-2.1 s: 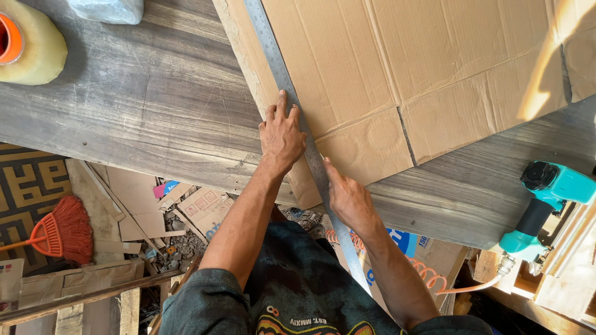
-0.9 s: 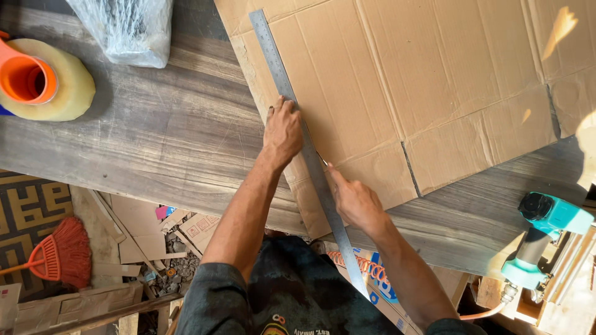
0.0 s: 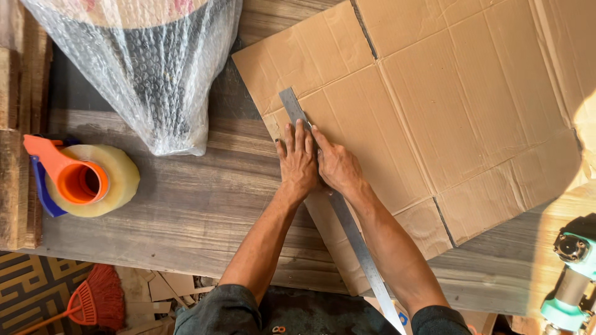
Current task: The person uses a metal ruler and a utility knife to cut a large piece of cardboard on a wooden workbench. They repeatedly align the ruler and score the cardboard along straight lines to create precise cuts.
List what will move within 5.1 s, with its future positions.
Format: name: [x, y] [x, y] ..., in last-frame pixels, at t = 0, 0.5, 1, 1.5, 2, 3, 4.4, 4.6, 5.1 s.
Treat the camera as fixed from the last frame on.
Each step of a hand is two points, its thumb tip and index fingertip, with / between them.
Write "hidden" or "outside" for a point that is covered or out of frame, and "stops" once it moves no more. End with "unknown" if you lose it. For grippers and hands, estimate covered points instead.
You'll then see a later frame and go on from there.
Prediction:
metal ruler: [341, 209] [341, 210] [341, 207] [340, 211] [334, 187] [390, 194] [396, 177] stops
yellow utility knife: [315, 138] [342, 168] [303, 108] [324, 155] [346, 180] [404, 170] [352, 199] [344, 220] [336, 189]
large flattened cardboard sheet: [438, 116] [438, 116] [438, 116] [438, 116] [438, 116] [459, 115] [445, 128] stops
left hand: [317, 159]/[308, 132] [303, 155]/[307, 136] [301, 119]/[298, 114] [301, 129]/[297, 114] [308, 169]/[294, 149] [305, 162]/[316, 166] [368, 197]/[355, 189] [344, 198]/[352, 203] [331, 171]/[325, 160]
right hand: [322, 152]/[312, 129] [350, 185]/[339, 163] [315, 131]/[302, 104] [336, 174]/[324, 154] [326, 196]/[347, 191] [397, 186]/[405, 186] [358, 212]/[358, 210] [366, 202]/[364, 183] [336, 174]/[347, 163]

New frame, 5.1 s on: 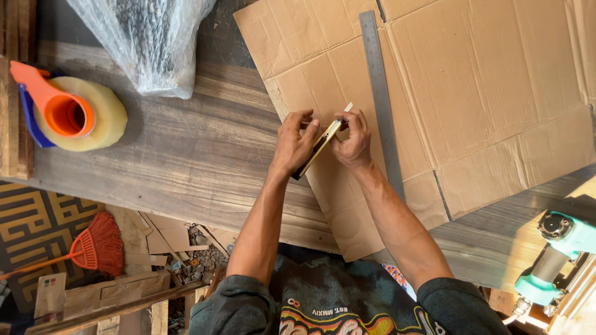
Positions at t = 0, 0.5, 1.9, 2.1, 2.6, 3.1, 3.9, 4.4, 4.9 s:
yellow utility knife: [321, 142] [335, 144] [334, 149] [361, 125] [370, 115] [366, 116] [368, 116] [373, 118] [365, 147]
left hand: [317, 122]/[313, 112] [315, 115]/[308, 91] [315, 115]/[307, 90] [315, 115]/[307, 91] [322, 119]/[307, 91] [322, 120]/[308, 91] [320, 119]/[306, 92] [320, 119]/[306, 91] [315, 111]/[295, 85]
right hand: [324, 127]/[336, 117] [320, 113]/[322, 107] [321, 117]/[323, 118] [331, 104]/[335, 103] [329, 104]/[334, 102] [325, 107]/[330, 105] [328, 107]/[334, 106] [334, 106]/[340, 107] [359, 115]/[362, 105]

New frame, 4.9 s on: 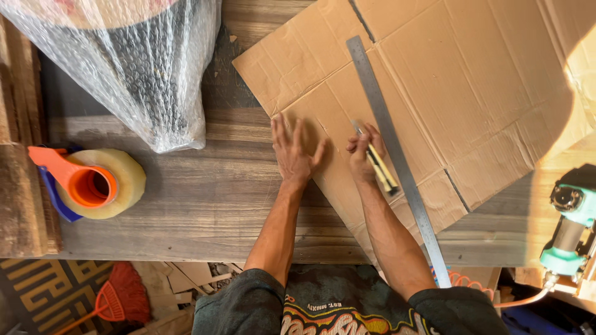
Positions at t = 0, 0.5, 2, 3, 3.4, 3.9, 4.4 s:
metal ruler: [398, 160] [398, 160] [342, 145] [320, 148] [321, 152] stops
yellow utility knife: [377, 163] [352, 169] [357, 159] [395, 215] [392, 195] [392, 180] [375, 177]
large flattened cardboard sheet: [438, 100] [446, 98] [456, 90] stops
left hand: [325, 139]/[301, 118] [293, 117]/[285, 116] [360, 190]/[366, 186] [351, 175]/[348, 172] [352, 182]/[353, 182] [355, 187]/[357, 190] [355, 187]/[358, 189]
right hand: [365, 134]/[366, 124] [337, 157]/[354, 140] [355, 151]/[359, 139] [386, 205]/[395, 187] [401, 194]/[399, 186] [399, 199]/[405, 204] [384, 197]/[391, 200]

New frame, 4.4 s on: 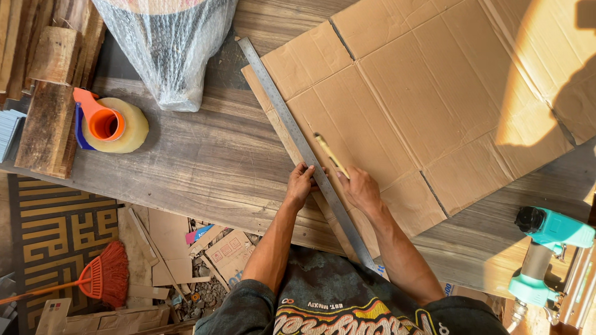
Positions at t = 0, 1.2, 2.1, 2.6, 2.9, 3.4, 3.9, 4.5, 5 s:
metal ruler: [309, 158] [299, 144] [312, 146] [323, 156] [319, 147] [316, 132] [317, 127] [318, 133] [314, 134]
yellow utility knife: [333, 158] [309, 134] [306, 140] [313, 141] [320, 121] [314, 109] [290, 120] [294, 127] [294, 128]
left hand: [315, 164]/[317, 167] [313, 173]/[314, 174] [286, 109]/[279, 77] [291, 109]/[278, 83] [291, 111]/[279, 86] [295, 109]/[278, 79] stops
right hand: [338, 176]/[347, 183] [312, 149]/[319, 158] [301, 147]/[318, 150] [314, 151]/[323, 149] [315, 128]/[323, 136] [308, 87]/[306, 83] [289, 108]/[292, 108] [294, 117]/[299, 116] [293, 117]/[297, 117]

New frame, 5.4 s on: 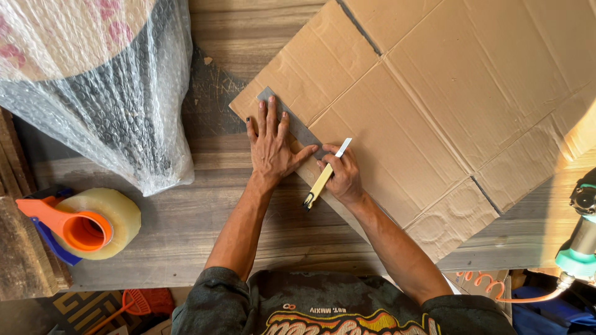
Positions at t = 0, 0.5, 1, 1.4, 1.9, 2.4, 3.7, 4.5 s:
yellow utility knife: [324, 176] [327, 175] [327, 174] [327, 173] [326, 175] [322, 175] [335, 181] [341, 188]
right hand: [318, 160]/[324, 161] [319, 160]/[325, 161] [318, 161]/[326, 161] [318, 161]/[326, 161] [318, 161]/[324, 162] [317, 159]/[322, 162] [323, 169]/[336, 167] [330, 174]/[340, 175]

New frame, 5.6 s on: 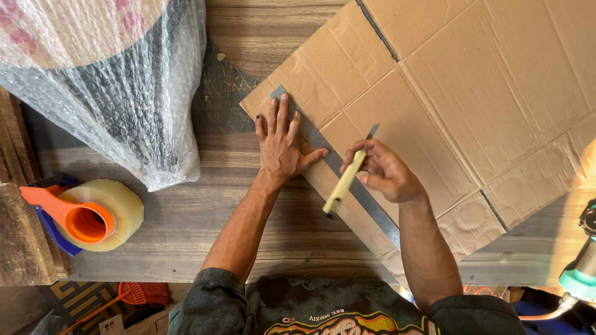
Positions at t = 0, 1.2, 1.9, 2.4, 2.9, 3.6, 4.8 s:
yellow utility knife: [348, 176] [301, 103] [304, 105] [348, 51] [333, 28] [330, 25] [363, 178]
left hand: [329, 153]/[299, 114] [325, 155]/[299, 116] [325, 155]/[299, 117] [327, 155]/[300, 114] [331, 152]/[297, 123] [329, 152]/[297, 124] [319, 140]/[293, 107]
right hand: [358, 180]/[350, 149] [300, 107]/[295, 100] [302, 107]/[298, 102] [306, 70]/[302, 74] [300, 67]/[301, 79] [298, 65]/[299, 79] [330, 178]/[344, 162]

